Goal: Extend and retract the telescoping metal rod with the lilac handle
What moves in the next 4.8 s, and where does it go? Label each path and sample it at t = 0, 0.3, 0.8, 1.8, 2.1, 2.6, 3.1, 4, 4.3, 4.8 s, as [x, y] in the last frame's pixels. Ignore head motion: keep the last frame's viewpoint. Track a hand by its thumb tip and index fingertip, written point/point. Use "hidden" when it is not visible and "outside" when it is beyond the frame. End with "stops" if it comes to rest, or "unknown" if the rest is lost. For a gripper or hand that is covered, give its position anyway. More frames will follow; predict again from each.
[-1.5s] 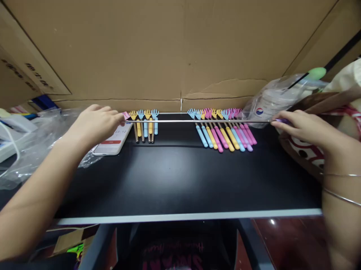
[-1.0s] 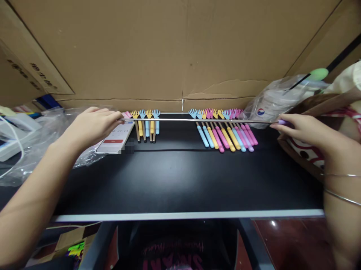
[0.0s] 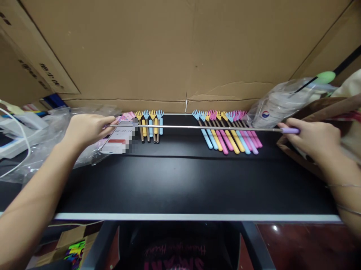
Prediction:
telescoping metal rod with lilac handle: [201, 127] [197, 131] [198, 140] [199, 135] [201, 127] [197, 125] [200, 131] [196, 150] [196, 148] [196, 132]
left hand: [115, 124]/[110, 125] [129, 129]/[124, 129] [168, 140]/[161, 141] [171, 139]/[162, 139] [142, 129]/[135, 128] [109, 124]/[100, 127] [116, 130]/[111, 129] [185, 150]/[177, 149] [190, 150]/[180, 149] [146, 131]/[137, 133]
right hand: [281, 129]/[289, 131] [260, 132]/[267, 133] [227, 140]/[228, 141] [218, 137]/[228, 139] [254, 132]/[267, 133] [276, 131]/[286, 133] [278, 140]/[283, 140] [204, 148]/[210, 152] [201, 147]/[203, 149] [240, 134]/[248, 137]

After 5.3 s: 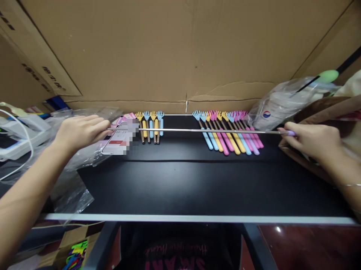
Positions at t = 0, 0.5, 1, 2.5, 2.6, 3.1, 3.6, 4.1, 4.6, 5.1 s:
telescoping metal rod with lilac handle: [200, 130] [197, 136] [197, 150] [202, 130] [203, 128] [200, 145] [195, 145] [195, 147] [196, 151] [195, 130]
left hand: [109, 128]/[103, 133] [148, 136]/[141, 137] [192, 152]/[182, 150] [137, 131]/[128, 134] [144, 130]/[135, 133] [191, 147]/[181, 144] [173, 148]/[164, 146] [177, 149]/[167, 149] [186, 152]/[178, 150] [109, 129]/[102, 133]
right hand: [280, 135]/[291, 137] [239, 138]/[244, 138] [200, 148]/[205, 149] [257, 129]/[266, 132] [251, 126]/[258, 128] [203, 142]/[207, 144] [208, 150]/[213, 149] [209, 150]/[217, 150] [201, 152]/[209, 150] [274, 135]/[285, 137]

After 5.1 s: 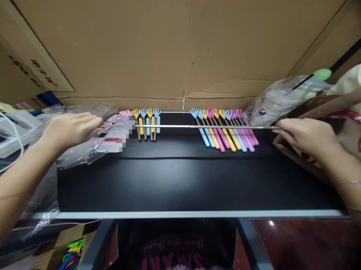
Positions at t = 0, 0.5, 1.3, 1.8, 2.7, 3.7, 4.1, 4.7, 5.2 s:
telescoping metal rod with lilac handle: [193, 127] [193, 129] [193, 143] [197, 124] [205, 134] [199, 135] [198, 140] [195, 146] [195, 124]
left hand: [104, 125]/[98, 129] [119, 126]/[114, 130] [188, 142]/[178, 144] [133, 125]/[126, 125] [134, 133]/[128, 134] [161, 138]/[153, 139] [169, 143]/[160, 145] [191, 148]/[180, 147] [122, 123]/[115, 129]
right hand: [270, 132]/[280, 134] [258, 134]/[265, 136] [194, 144]/[199, 143] [254, 128]/[260, 128] [250, 135]/[255, 136] [231, 135]/[235, 137] [220, 139]/[226, 142] [195, 150]/[205, 149] [258, 131]/[271, 133]

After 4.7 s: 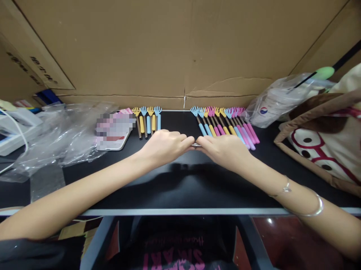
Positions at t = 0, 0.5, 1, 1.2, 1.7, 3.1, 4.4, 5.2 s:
telescoping metal rod with lilac handle: [196, 145] [196, 122] [196, 123] [195, 124] [198, 131] [197, 125] [197, 128] [200, 128]
left hand: [192, 147]/[181, 145] [124, 121]/[116, 127] [105, 123]/[97, 130] [105, 120]/[100, 128] [158, 129]/[149, 131] [125, 124]/[119, 124] [106, 125]/[103, 124] [144, 127]/[136, 128]
right hand: [196, 148]/[206, 147] [259, 129]/[272, 131] [274, 133]/[287, 131] [270, 132]/[282, 133] [231, 137]/[238, 137] [263, 131]/[272, 135] [276, 135]/[280, 133] [246, 133]/[254, 133]

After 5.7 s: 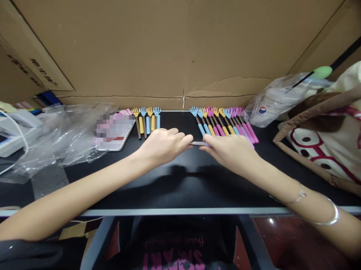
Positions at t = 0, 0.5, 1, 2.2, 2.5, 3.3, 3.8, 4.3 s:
telescoping metal rod with lilac handle: [197, 143] [194, 144] [193, 141] [195, 140] [199, 130] [192, 124] [195, 122] [198, 118]
left hand: [189, 143]/[180, 144] [183, 144]/[176, 143] [182, 142]/[175, 142] [186, 141]/[179, 140] [154, 131]/[147, 131] [95, 122]/[92, 126] [104, 118]/[100, 122] [111, 116]/[110, 118]
right hand: [201, 146]/[209, 145] [199, 147]/[204, 146] [201, 141]/[204, 141] [201, 141]/[208, 139] [237, 132]/[244, 129] [276, 133]/[282, 128] [279, 132]/[283, 127] [278, 125]/[281, 121]

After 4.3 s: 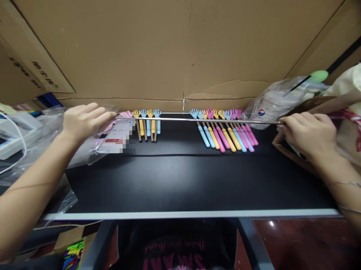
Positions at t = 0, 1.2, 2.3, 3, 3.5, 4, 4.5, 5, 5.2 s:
telescoping metal rod with lilac handle: [198, 120] [194, 143] [195, 134] [195, 134] [197, 138] [195, 137] [196, 143] [198, 136] [198, 127]
left hand: [112, 118]/[111, 120] [190, 142]/[180, 143] [116, 130]/[115, 132] [107, 134]/[106, 135] [111, 138]/[110, 138] unknown
right hand: [277, 128]/[280, 124] [196, 144]/[205, 146] [259, 137]/[271, 137] [270, 140]/[276, 138] [272, 140]/[277, 139] [259, 138]/[268, 142] [203, 142]/[208, 143] [230, 137]/[235, 138] [270, 131]/[278, 132]

